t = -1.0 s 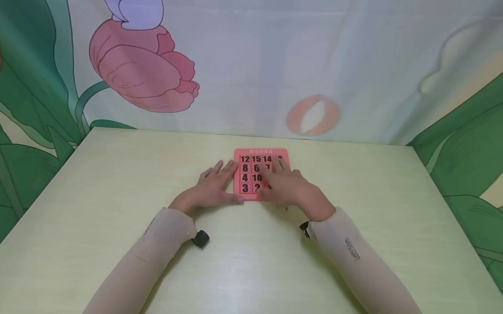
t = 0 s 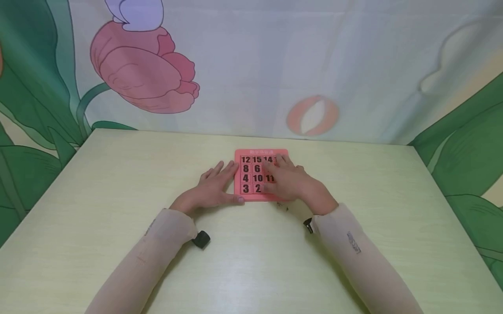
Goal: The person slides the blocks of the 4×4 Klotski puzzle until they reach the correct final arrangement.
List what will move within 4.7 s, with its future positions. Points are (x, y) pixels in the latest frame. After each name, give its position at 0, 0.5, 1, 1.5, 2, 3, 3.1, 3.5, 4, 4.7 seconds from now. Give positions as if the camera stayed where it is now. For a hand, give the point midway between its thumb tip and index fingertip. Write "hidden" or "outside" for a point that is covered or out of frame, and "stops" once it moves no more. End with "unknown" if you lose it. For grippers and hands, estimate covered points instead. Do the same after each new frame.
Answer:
number 12 tile: (246, 160) (246, 160) (246, 160) (246, 160) (246, 160) (246, 159) (246, 159) (257, 158) stops
number 15 tile: (257, 160) (257, 160) (257, 160) (257, 160) (257, 159) (268, 158) stops
number 14 tile: (268, 160) (268, 160) (268, 160) (279, 159) stops
number 8 tile: (246, 168) (246, 168) (246, 168) (246, 168) (246, 168) (246, 168) (246, 168) (246, 168) (246, 167) (245, 158)
right hand: (261, 174) (258, 178) (256, 175) (260, 172) (252, 171) (242, 169) (237, 169) (244, 168) (237, 174) (239, 174)

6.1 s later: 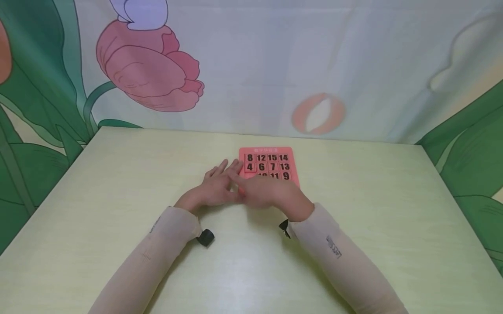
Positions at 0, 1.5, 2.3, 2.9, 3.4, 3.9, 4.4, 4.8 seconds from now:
number 5 tile: hidden (287, 185) (287, 185) (287, 185) (281, 185) (275, 185) stops
right hand: (234, 182) (237, 182) (231, 188) (236, 183) (261, 183) (251, 196) (264, 184) (263, 192)

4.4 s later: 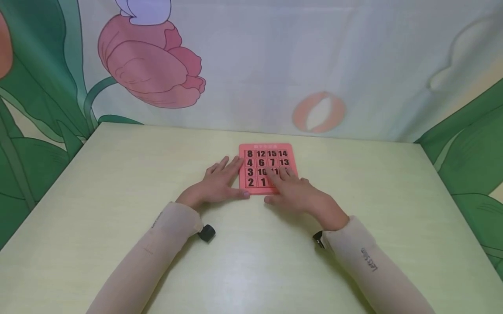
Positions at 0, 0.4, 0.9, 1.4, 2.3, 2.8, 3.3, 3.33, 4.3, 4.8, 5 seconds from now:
number 12 tile: (261, 154) (261, 154) (261, 154) (261, 154) (261, 154) (261, 154) (261, 154) (261, 154) (273, 154) stops
number 15 tile: (272, 154) (272, 154) (272, 154) (272, 154) (272, 154) (273, 155) (283, 155) stops
number 13 tile: (284, 162) (284, 162) (285, 162) (285, 172) hidden hidden hidden hidden hidden hidden hidden
right hand: (264, 181) (264, 189) (265, 175) (265, 184) (264, 169) (267, 165) (271, 166) (273, 165) (267, 172) (248, 161) (253, 161)

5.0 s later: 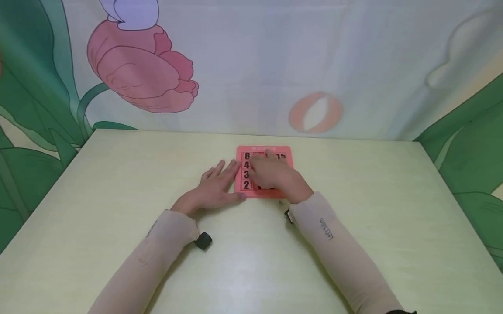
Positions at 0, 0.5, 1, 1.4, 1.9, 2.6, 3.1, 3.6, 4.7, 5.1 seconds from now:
number 8 tile: (247, 156) (248, 156) (258, 155) stops
number 4 tile: (247, 165) (247, 165) (247, 165) (248, 162) (248, 158) stops
number 3 tile: (246, 174) (246, 174) (246, 174) (246, 174) (246, 174) (246, 174) (245, 170) (246, 164) stops
number 2 tile: (246, 185) (246, 185) (246, 185) (246, 185) (246, 185) (246, 185) (246, 185) (246, 185) (246, 174) (246, 172)
right hand: (249, 164) (243, 167) (250, 170) (243, 178) (250, 168) (251, 167) (251, 179) (248, 174) (251, 189) (251, 191)

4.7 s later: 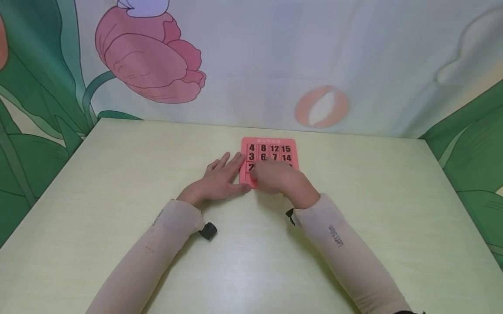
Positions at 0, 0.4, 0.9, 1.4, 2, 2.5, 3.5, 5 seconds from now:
number 9 tile: hidden hidden (289, 177) (289, 177) (287, 177) (286, 177) (276, 177) hidden
right hand: (256, 183) (255, 184) (238, 179) (248, 177) (248, 173) (249, 181) (265, 177) (262, 168)

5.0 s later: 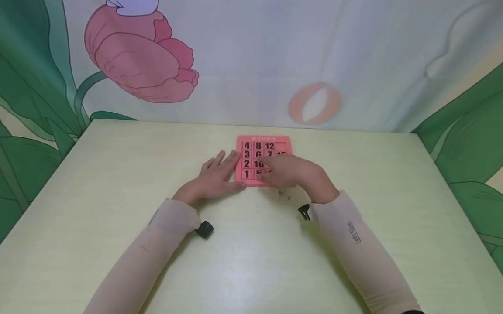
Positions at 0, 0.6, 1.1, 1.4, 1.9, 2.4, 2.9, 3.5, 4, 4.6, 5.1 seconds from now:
number 8 tile: (259, 146) (259, 146) (259, 146) (270, 146) stops
number 2 tile: (247, 164) (247, 164) (247, 164) (247, 164) (247, 164) (247, 164) (247, 164) (247, 164) (247, 163) (246, 160) (245, 152)
right hand: (257, 166) (257, 157) (250, 157) (257, 156) (238, 157) (244, 159) (249, 155) (245, 158) (250, 166) (249, 171) (249, 166)

